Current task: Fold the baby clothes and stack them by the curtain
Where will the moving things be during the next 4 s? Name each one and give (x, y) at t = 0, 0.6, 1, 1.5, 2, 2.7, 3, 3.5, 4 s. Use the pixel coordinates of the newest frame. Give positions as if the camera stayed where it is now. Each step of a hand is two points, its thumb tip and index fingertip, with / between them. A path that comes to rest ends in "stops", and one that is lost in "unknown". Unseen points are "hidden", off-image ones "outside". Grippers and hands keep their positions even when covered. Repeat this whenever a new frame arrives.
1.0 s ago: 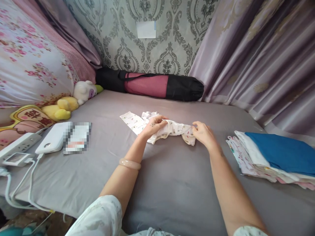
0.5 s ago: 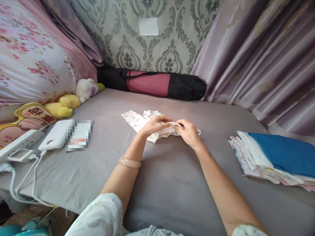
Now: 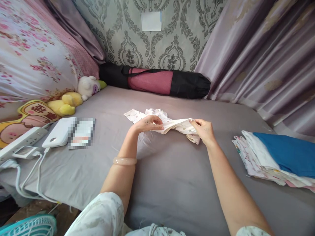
white patterned baby shirt: (170, 125) (171, 124) (170, 121) (166, 122) (176, 113) (176, 111) (183, 90) (172, 107) (174, 98)
left hand: (164, 129)/(163, 126) (163, 124)/(160, 125) (159, 112)/(151, 117) (147, 95)/(144, 97) (154, 70)/(149, 72) (156, 65)/(152, 66) (157, 61)/(155, 65) (155, 68)/(154, 72) (159, 67)/(157, 70)
right hand: (190, 120)/(189, 122) (190, 121)/(189, 125) (190, 125)/(190, 127) (206, 114)/(207, 114) (227, 83)/(229, 87) (226, 77)/(225, 85) (239, 68)/(231, 76) (222, 79)/(219, 85) (222, 78)/(218, 82)

